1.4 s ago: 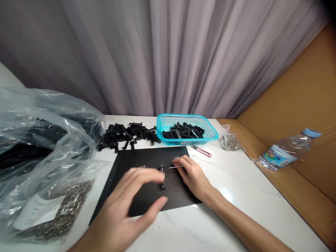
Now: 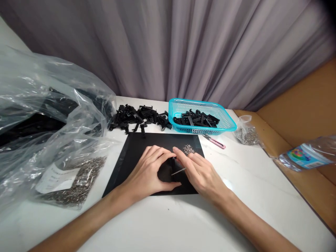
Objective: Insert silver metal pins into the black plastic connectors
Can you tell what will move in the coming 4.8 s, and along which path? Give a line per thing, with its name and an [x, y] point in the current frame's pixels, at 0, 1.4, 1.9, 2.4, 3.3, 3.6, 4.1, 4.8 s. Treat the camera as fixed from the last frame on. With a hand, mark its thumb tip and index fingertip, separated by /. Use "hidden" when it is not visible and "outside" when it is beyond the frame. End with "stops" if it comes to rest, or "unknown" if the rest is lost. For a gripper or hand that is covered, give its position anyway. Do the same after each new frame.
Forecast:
black plastic connector: [174, 169] [176, 170] [177, 168] [176, 169] [177, 169] [177, 168] [174, 160] [176, 164]
thin metal pick tool: [181, 170] [180, 162] [178, 168] [181, 164] [182, 162] [180, 164] [184, 165] [179, 172]
left hand: [177, 181]/[176, 160] [179, 179]/[179, 157] [178, 180]/[178, 158] [178, 181]/[178, 159] [180, 180]/[178, 158] [177, 179]/[176, 157] [175, 173]/[177, 147] [173, 159]/[178, 153]
right hand: [185, 163]/[175, 146] [185, 162]/[184, 143] [184, 163]/[180, 145] [186, 164]/[183, 145] [184, 164]/[182, 154] [184, 162]/[178, 159] [185, 160]/[187, 147] [183, 165]/[179, 151]

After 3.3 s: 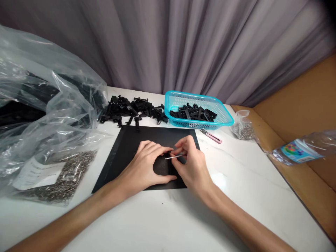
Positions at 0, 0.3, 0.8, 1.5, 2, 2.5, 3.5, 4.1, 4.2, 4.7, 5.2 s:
black plastic connector: [171, 165] [171, 164] [168, 155] [169, 159] [168, 160] [168, 164] [172, 164] [171, 164] [171, 165] [170, 166] [168, 168]
thin metal pick tool: [176, 157] [174, 159] [178, 160] [172, 167] [173, 167] [177, 163] [184, 173] [180, 177] stops
left hand: [174, 176]/[172, 153] [171, 174]/[170, 152] [169, 168]/[172, 142] [167, 154]/[173, 148] [166, 154]/[173, 151] [167, 152]/[173, 151] [173, 177]/[177, 150] [173, 178]/[176, 158] [174, 179]/[176, 155] [171, 180]/[172, 166] [170, 180]/[171, 163]
right hand: [178, 159]/[176, 149] [178, 157]/[172, 154] [180, 155]/[181, 141] [176, 160]/[173, 145] [178, 160]/[176, 145] [178, 156]/[171, 152] [178, 155]/[175, 155] [177, 156]/[172, 156] [177, 157]/[172, 157] [173, 160]/[170, 160] [172, 161]/[168, 164]

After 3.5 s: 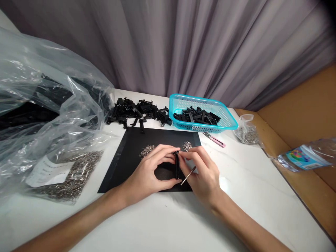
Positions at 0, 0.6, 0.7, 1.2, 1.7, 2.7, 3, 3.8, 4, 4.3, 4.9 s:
thin metal pick tool: [189, 175] [185, 179] [183, 180] [185, 181] [183, 180] [199, 168] [198, 175] [199, 174] [197, 173] [193, 165] [186, 149]
left hand: [177, 179]/[181, 152] [177, 180]/[180, 160] [178, 181]/[180, 157] [175, 182]/[176, 168] [174, 182]/[176, 164] [178, 180]/[175, 154] stops
right hand: [183, 157]/[179, 157] [182, 158]/[177, 158] [181, 159]/[176, 159] [178, 162]/[174, 162] [176, 163]/[173, 165] [181, 160]/[173, 156] [183, 161]/[172, 156] [182, 161]/[172, 159] [182, 162]/[172, 159] [197, 149]/[183, 150] [183, 149]/[177, 152]

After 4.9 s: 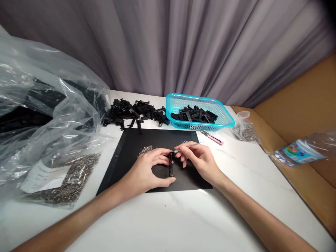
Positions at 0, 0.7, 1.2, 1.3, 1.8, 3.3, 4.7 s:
thin metal pick tool: [184, 148] [183, 150] [184, 150] [185, 150] [185, 151] [190, 147] [185, 149]
right hand: [180, 148]/[175, 152] [177, 152]/[170, 156] [176, 152]/[172, 159] [177, 153]/[172, 160] [177, 153]/[173, 161] [183, 148]/[177, 153] [179, 151]/[178, 156]

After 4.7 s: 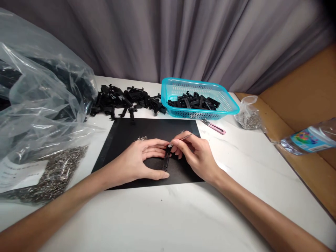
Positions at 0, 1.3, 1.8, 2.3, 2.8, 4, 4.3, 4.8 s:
black plastic connector: [167, 159] [172, 162] [173, 162] [173, 163] [173, 162] [166, 159] stops
thin metal pick tool: [181, 140] [185, 141] [185, 143] [185, 145] [187, 142] [172, 157] [171, 153] [169, 152]
left hand: [170, 178]/[172, 147] [175, 180]/[175, 153] [178, 175]/[174, 157] [178, 173]/[176, 157] [178, 174]/[172, 154] [170, 168]/[164, 153] stops
right hand: [174, 142]/[173, 147] [179, 140]/[177, 147] [177, 143]/[176, 149] [176, 147]/[174, 153] [186, 145]/[176, 149] [175, 157]/[168, 141] [175, 153]/[170, 158] [173, 153]/[169, 158]

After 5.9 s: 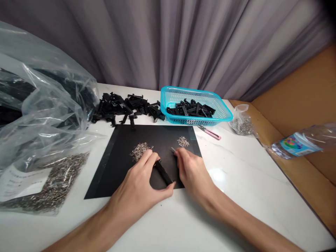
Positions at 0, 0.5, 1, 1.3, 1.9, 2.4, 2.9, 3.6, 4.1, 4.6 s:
black plastic connector: [163, 174] [162, 166] [163, 166] [164, 166] [163, 165] [162, 167] [164, 167] [159, 159] [154, 147] [157, 148]
thin metal pick tool: [175, 151] [167, 159] [166, 158] [166, 158] [170, 153] [176, 155] [177, 158] [168, 158] [164, 157] [170, 162]
left hand: [168, 177]/[162, 166] [165, 172]/[161, 156] [166, 172]/[162, 157] [167, 173]/[162, 158] [168, 176]/[163, 164] [168, 175]/[163, 156] [170, 181]/[165, 156] [166, 172]/[159, 149] [163, 154]/[154, 140] [166, 158]/[155, 140]
right hand: [178, 159]/[173, 165] [172, 160]/[170, 168] [169, 159]/[167, 166] [169, 159]/[168, 165] [174, 156]/[173, 163] [173, 156]/[171, 157] [175, 158]/[171, 159] [170, 159]/[167, 159] [163, 160]/[163, 160] [195, 136]/[192, 136]

